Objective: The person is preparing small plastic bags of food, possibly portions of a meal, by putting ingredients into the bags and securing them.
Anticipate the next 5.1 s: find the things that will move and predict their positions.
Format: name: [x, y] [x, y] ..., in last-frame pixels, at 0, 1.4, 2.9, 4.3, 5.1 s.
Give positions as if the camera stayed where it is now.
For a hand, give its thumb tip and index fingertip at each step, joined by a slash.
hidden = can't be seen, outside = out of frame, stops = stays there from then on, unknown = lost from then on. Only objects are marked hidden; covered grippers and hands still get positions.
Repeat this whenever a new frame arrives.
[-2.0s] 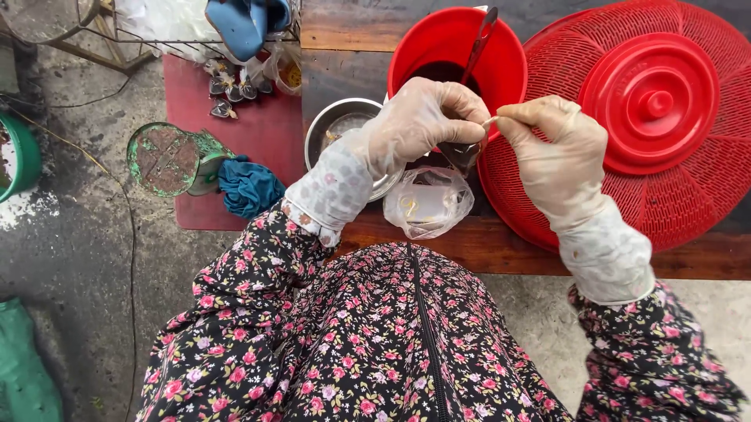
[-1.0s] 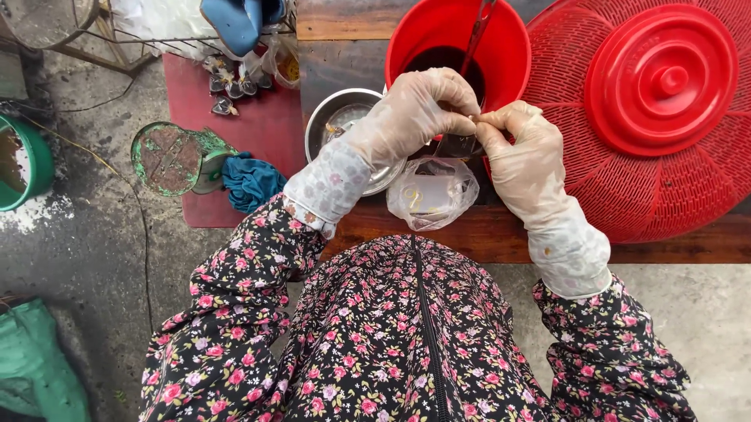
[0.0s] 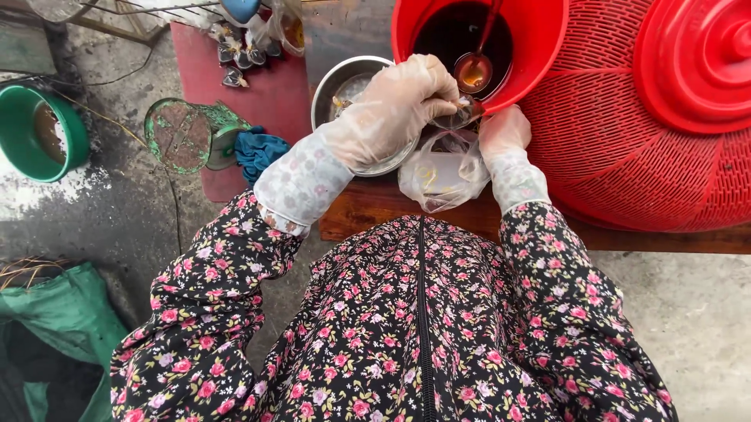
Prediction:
small tied bag of dark sauce: [458, 113] [597, 101] [502, 66] [488, 60] [474, 85]
yellow rubber band: hidden [542, 105] [481, 76] [472, 94] [477, 90]
left hand: [452, 114]/[446, 98] [563, 53]/[549, 53] [472, 60]/[477, 66] [463, 59]/[468, 70] [462, 75]/[458, 84]
right hand: [485, 118]/[501, 118] [549, 142]/[534, 179] [479, 102]/[472, 88] [476, 88]/[474, 85] [478, 142]/[478, 138]

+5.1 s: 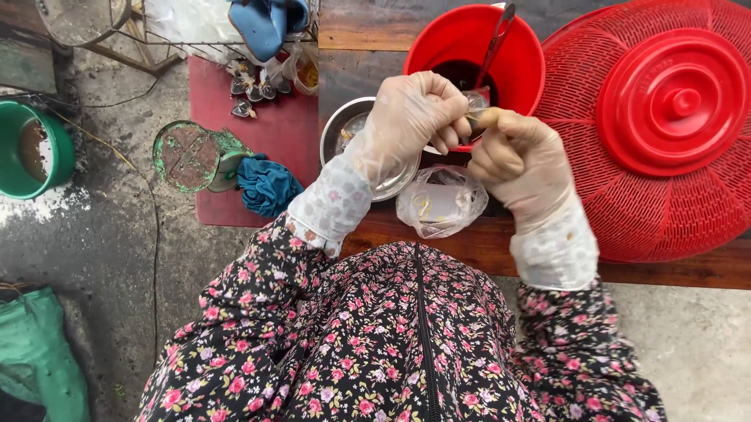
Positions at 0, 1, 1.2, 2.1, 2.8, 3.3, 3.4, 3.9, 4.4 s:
small tied bag of dark sauce: [475, 105] [458, 126] [452, 117] [371, 112] [365, 124] stops
small clear plastic bag: hidden hidden hidden hidden hidden [454, 196] [455, 194] [489, 166] [465, 177]
yellow rubber band: [472, 115] [459, 112] [456, 111] hidden [370, 118] stops
left hand: [462, 98]/[457, 106] [453, 105]/[442, 35] [446, 115]/[434, 47] [368, 108]/[363, 108] [427, 188]/[429, 175] [432, 185]/[428, 173] [432, 183]/[429, 171] [470, 178]/[469, 172] [472, 196]/[474, 140]
right hand: [474, 159]/[475, 155] [461, 104]/[471, 107] [457, 97]/[467, 100] [463, 188]/[461, 178] [466, 192]/[469, 186] [466, 192]/[471, 186] [471, 192]/[472, 184] [506, 173]/[516, 133] [477, 183]/[476, 168]

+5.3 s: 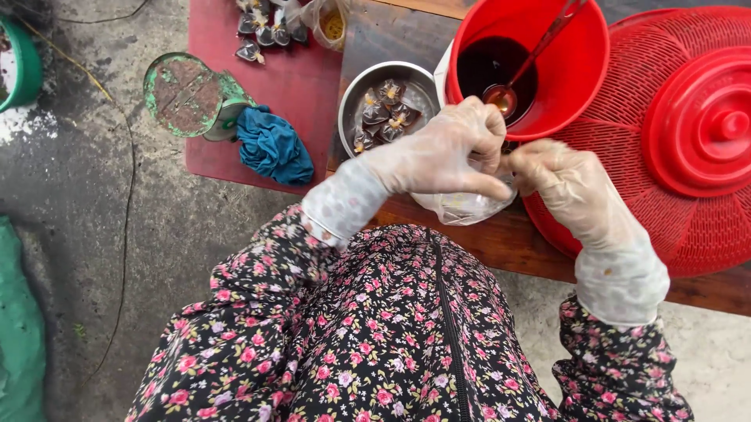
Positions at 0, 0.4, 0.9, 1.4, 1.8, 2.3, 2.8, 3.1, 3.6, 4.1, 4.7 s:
small clear plastic bag: [505, 166] [479, 118] [469, 120] [490, 94] [468, 63] [437, 7] [486, 11] [499, 16] [509, 23] [508, 22] hidden
red plastic bucket: [528, 64] [528, 64] [528, 64] [528, 64] [528, 64] [510, 66] [522, 88] [535, 89] [537, 96] [543, 91] [539, 83]
metal ladle: [536, 52] [536, 52] [536, 52] [536, 52] [536, 52] [536, 52] [568, 73] [544, 105] [548, 120] [573, 121] [557, 131]
left hand: [498, 196]/[475, 173] [475, 113]/[466, 87] [466, 108]/[471, 106] [459, 104]/[478, 82] [434, 52]/[454, 25] [457, 29]/[435, 0] [490, 45]/outside [502, 46]/outside [509, 49]/[516, 1] [513, 42]/[516, 5] [504, 17]/[499, 5]
right hand: [512, 176]/[494, 181] [492, 129]/[489, 111] [480, 129]/[481, 115] [488, 105]/[509, 65] [511, 93]/[507, 90] [552, 61]/[572, 38] [596, 90]/[607, 81] [533, 131]/[538, 121] [539, 142]/[539, 135] [567, 145]/[566, 136] [588, 150]/[575, 144]

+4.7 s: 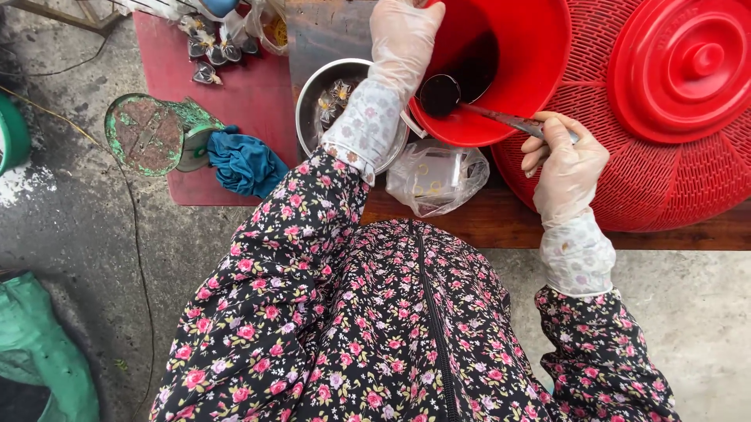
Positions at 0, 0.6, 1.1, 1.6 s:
small clear plastic bag: hidden hidden [451, 48] [471, 72]
red plastic bucket: [490, 61] [472, 51] [468, 42] [468, 42]
metal ladle: [493, 115] [545, 113] [578, 123] [599, 120]
left hand: [441, 3]/outside outside [448, 64]/[459, 44] [472, 85]/[477, 64]
right hand: [552, 119]/[539, 115] [623, 106]/[600, 99] [670, 108]/[643, 103] [684, 121]/[662, 106]

